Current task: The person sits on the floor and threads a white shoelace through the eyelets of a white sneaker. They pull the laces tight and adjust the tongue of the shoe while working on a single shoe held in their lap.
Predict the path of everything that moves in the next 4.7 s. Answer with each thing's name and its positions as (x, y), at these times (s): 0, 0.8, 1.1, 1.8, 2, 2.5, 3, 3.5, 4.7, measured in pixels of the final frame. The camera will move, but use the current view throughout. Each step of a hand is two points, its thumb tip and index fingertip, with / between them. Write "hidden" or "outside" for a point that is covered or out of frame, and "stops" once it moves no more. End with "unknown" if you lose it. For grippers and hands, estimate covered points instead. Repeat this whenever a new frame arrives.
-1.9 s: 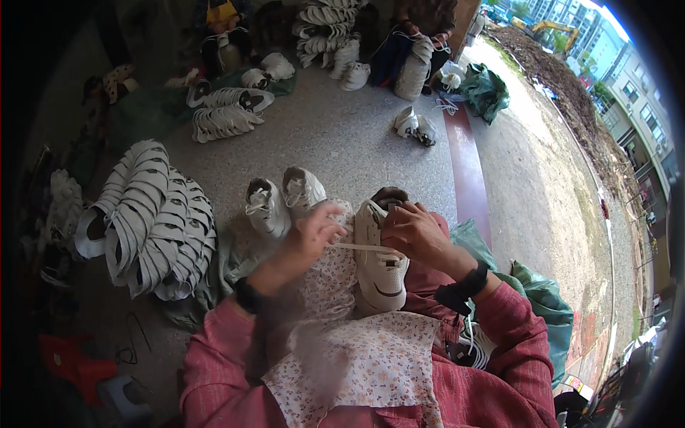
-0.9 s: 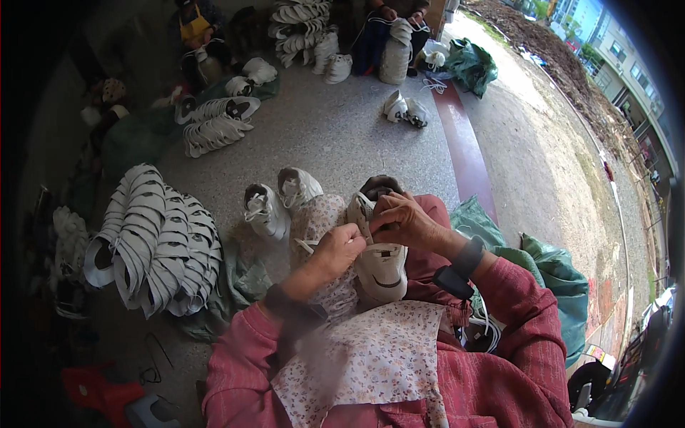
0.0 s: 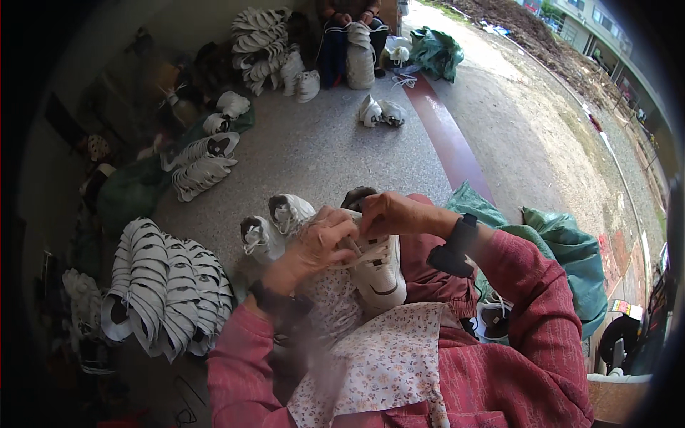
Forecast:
white shoelace: (366, 250) (374, 228) (374, 222) (419, 217) (406, 207) (332, 254) (369, 251) (395, 236) (389, 234)
left hand: (352, 255)/(352, 233) (369, 264)/(365, 252) (357, 267)/(354, 256) (391, 246)/(388, 239) (360, 236)/(360, 255) (109, 278)/(114, 254) (186, 254)/(200, 251) (365, 242)/(361, 243) (361, 241)/(357, 241)
right hand: (371, 242)/(364, 239) (398, 191)/(395, 189) (433, 133)/(428, 138) (586, 95)/(583, 96) (564, 96)/(537, 96) (382, 234)/(383, 228) (501, 168)/(494, 187) (557, 218)/(552, 213) (470, 231)/(463, 237)

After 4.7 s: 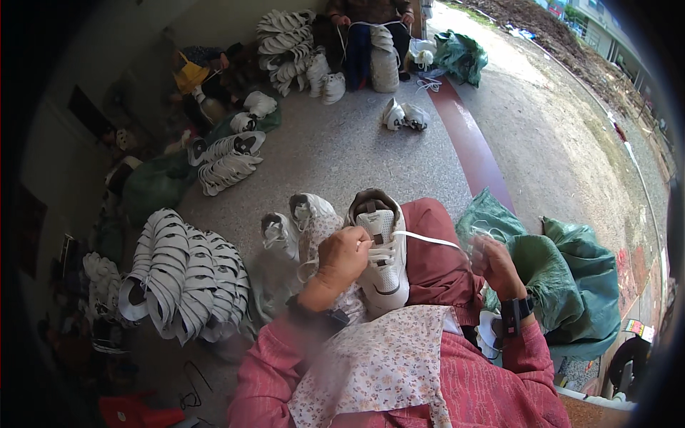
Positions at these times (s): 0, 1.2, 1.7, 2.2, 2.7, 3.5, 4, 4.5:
white shoelace: (397, 236) (384, 248) (384, 248) (384, 248) (383, 244) (400, 236) (391, 245) (391, 246)
left hand: (368, 242)/(365, 241) (379, 240)/(375, 237) (377, 238)/(376, 233) (375, 241)/(374, 237) (372, 231)/(369, 224) (373, 239)/(378, 205) (376, 245)/(382, 208) (377, 246)/(382, 217)
right hand: (479, 237)/(472, 243) (399, 238)/(402, 234) (398, 236)/(396, 229) (395, 238)/(395, 235) (398, 224)/(400, 229) (469, 225)/(463, 216) (398, 244)/(397, 240) (400, 244)/(401, 241)

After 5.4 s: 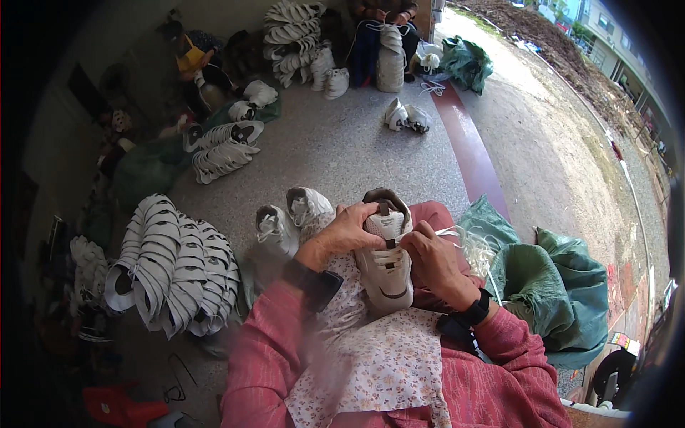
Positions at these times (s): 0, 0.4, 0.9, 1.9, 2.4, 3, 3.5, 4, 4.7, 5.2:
white shoelace: (397, 248) (395, 251) (392, 251) (385, 238) (385, 242) (388, 243) (386, 243) (380, 244) (391, 245) (393, 247)
left hand: (382, 245)/(387, 219) (381, 245)/(387, 216) (381, 243)/(386, 215) (228, 211)/(227, 215) (286, 260)/(278, 241) (381, 221)/(373, 217) (322, 259)/(334, 266) (307, 236)/(305, 239) (396, 233)/(398, 227) (396, 239)/(396, 233)
right hand: (406, 245)/(407, 242) (403, 246)/(403, 244) (400, 246)/(400, 238) (452, 213)/(452, 209) (419, 249)/(417, 253) (426, 231)/(420, 226) (526, 225)/(522, 221) (530, 234)/(526, 232) (416, 243)/(414, 240) (415, 235)/(414, 240)

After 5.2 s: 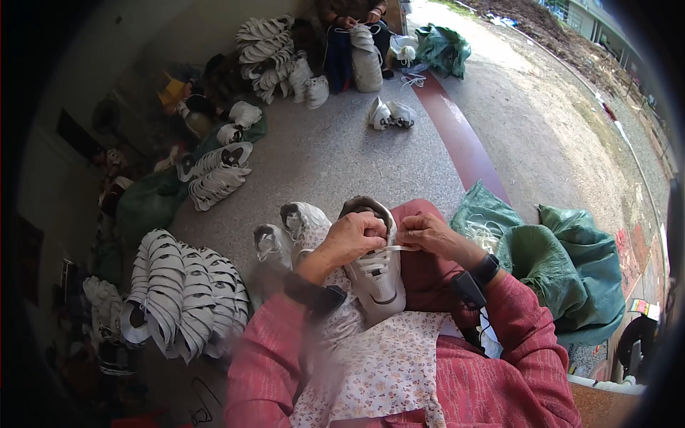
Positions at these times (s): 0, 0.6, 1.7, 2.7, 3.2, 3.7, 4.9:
white shoelace: (380, 253) (385, 247) (371, 251) (360, 251) (378, 248) (356, 255) (358, 263)
left hand: (381, 245)/(380, 239) (356, 220)/(357, 222) (322, 243)/(337, 243) (237, 260)/(246, 249) (264, 259)/(274, 256) (342, 254)/(345, 254) (354, 256)/(354, 255)
right hand: (400, 238)/(401, 242) (401, 236)/(386, 221) (410, 237)/(402, 234) (381, 215)/(382, 210) (490, 175)/(495, 166) (362, 253)/(363, 256) (359, 263)/(362, 264)

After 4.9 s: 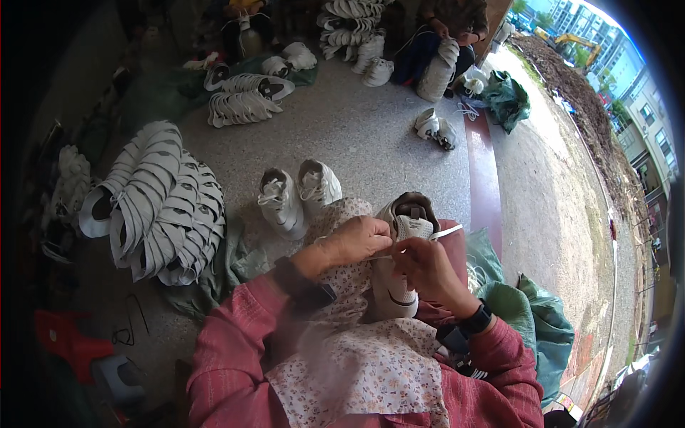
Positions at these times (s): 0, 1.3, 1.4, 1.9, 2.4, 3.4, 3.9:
white shoelace: (390, 255) (399, 256) (406, 251) (417, 241) stops
left hand: (387, 247)/(385, 246) (385, 264)/(384, 253) (384, 265)/(381, 254) (393, 258)/(390, 249) (422, 242)/(424, 222) (436, 220)/(435, 237) (350, 196)/(361, 204)
right hand: (397, 256)/(395, 258) (413, 240)/(413, 231) (426, 223)/(428, 217) (476, 218)/(479, 240) (462, 210)/(456, 213) (456, 234)/(438, 250) (499, 223)/(491, 221)

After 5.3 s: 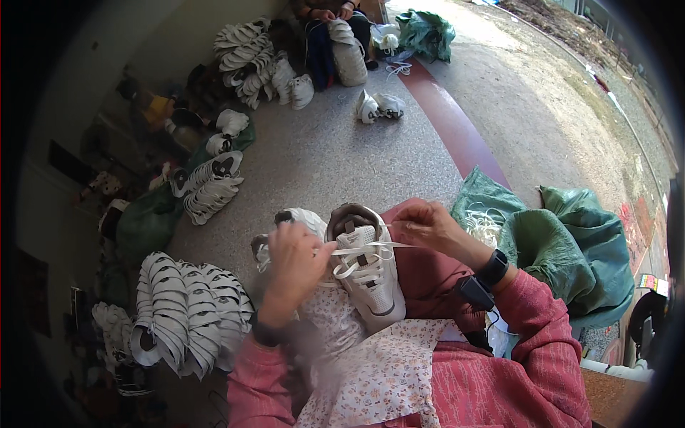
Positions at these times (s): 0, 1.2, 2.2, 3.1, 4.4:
left hand: (330, 247)/(320, 243) (362, 235)/(359, 234) (312, 266)/(307, 263) (350, 265)/(346, 259) (334, 291)/(341, 293)
right hand: (395, 223)/(394, 227) (392, 234)/(391, 230) (403, 240)/(393, 234) (388, 238)/(389, 230) (393, 243)/(389, 237)

